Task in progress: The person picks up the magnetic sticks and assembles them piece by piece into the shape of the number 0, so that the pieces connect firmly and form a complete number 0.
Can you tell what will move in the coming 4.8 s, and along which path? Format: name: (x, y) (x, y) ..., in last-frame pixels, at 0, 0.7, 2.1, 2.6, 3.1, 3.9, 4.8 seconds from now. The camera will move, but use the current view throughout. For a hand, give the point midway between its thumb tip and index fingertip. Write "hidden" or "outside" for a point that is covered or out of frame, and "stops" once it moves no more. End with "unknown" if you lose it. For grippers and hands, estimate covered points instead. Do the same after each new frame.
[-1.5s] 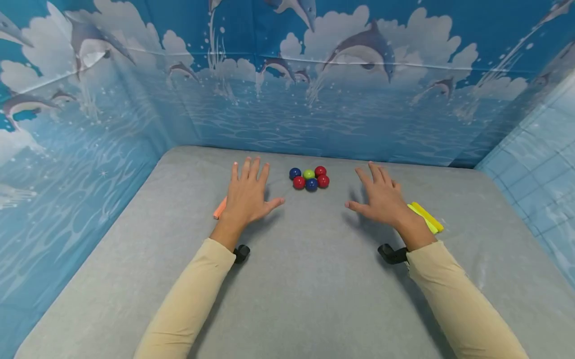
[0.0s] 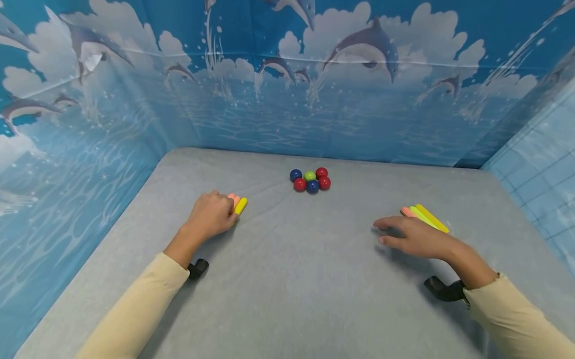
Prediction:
yellow magnetic stick: (239, 208) (242, 210) (292, 204) (313, 203) stops
red magnetic ball: (324, 183) (324, 183) (324, 183) (324, 183) (324, 183) (323, 185) (347, 195)
left hand: (240, 217) (249, 214) (296, 202) (318, 199) stops
right hand: (384, 234) (384, 232) (375, 228) (376, 226) (372, 210) (336, 186) (352, 195)

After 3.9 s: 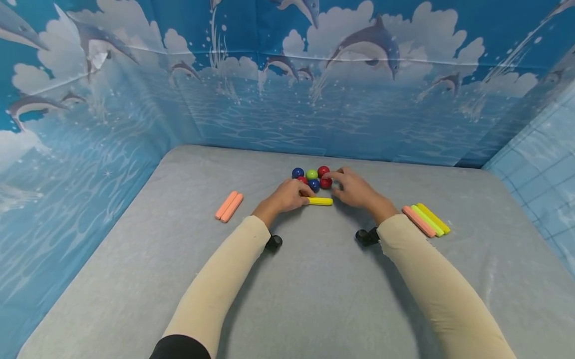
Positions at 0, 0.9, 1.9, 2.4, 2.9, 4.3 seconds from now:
red magnetic ball: (326, 182) (349, 192) (348, 196) stops
left hand: (321, 201) (321, 199) (325, 196) (325, 196) (326, 196) (312, 179)
right hand: (338, 184) (354, 192) (354, 196) stops

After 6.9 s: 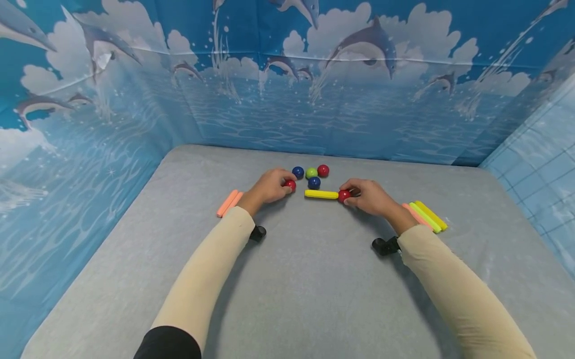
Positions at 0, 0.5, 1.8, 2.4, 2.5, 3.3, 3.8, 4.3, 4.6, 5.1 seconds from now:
left hand: (303, 184) (301, 183) (307, 188) (305, 187) (305, 187) (295, 181) (258, 183) (241, 199) (241, 199) (238, 196)

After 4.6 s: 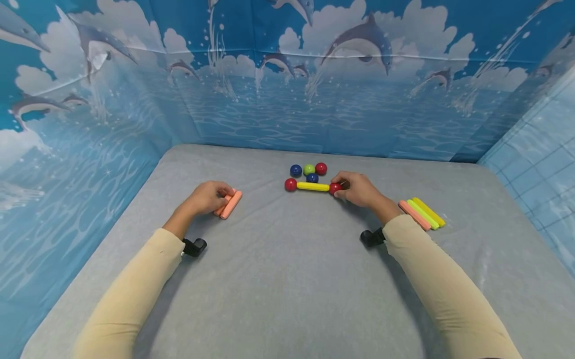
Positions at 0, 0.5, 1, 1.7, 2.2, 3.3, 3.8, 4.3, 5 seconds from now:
salmon orange magnetic stick: (226, 200) (222, 199) (221, 197) (241, 195) (270, 204) (289, 197) (288, 198) (288, 203) (289, 203)
left hand: (238, 197) (235, 194) (231, 196) (250, 185) (282, 193) (300, 188) (298, 190) (290, 181) (300, 179)

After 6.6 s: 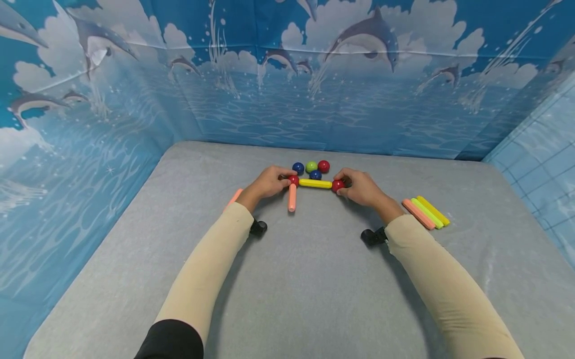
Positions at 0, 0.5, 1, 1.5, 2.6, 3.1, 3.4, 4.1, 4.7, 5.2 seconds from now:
blue magnetic ball: (315, 175) (315, 175) (315, 175) (315, 176) (328, 174) (321, 201) (310, 215) (295, 221) (288, 220) (288, 219)
right hand: (344, 187) (344, 186) (338, 176) (326, 173) (333, 172) (329, 201) (319, 216) (303, 223) (297, 221) (297, 220)

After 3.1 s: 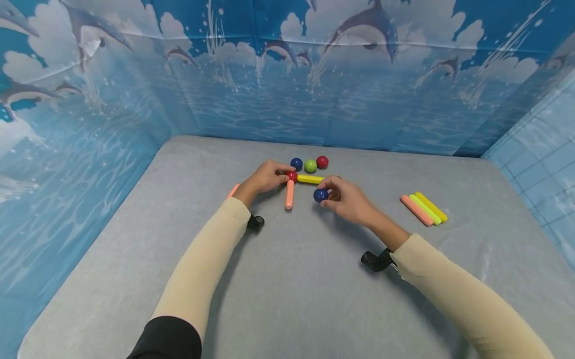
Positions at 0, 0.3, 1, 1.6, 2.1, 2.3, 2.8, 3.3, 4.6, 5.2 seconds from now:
blue magnetic ball: (321, 195) (309, 210) (294, 217) (286, 216) stops
left hand: (301, 173) (301, 174) (301, 175) (301, 176) (300, 174) (300, 174) (300, 173) (295, 177) (300, 214) (299, 213)
right hand: (328, 196) (319, 212) (302, 218) (295, 216) (296, 216) (296, 216) (295, 215) (327, 216) (430, 219) (425, 218)

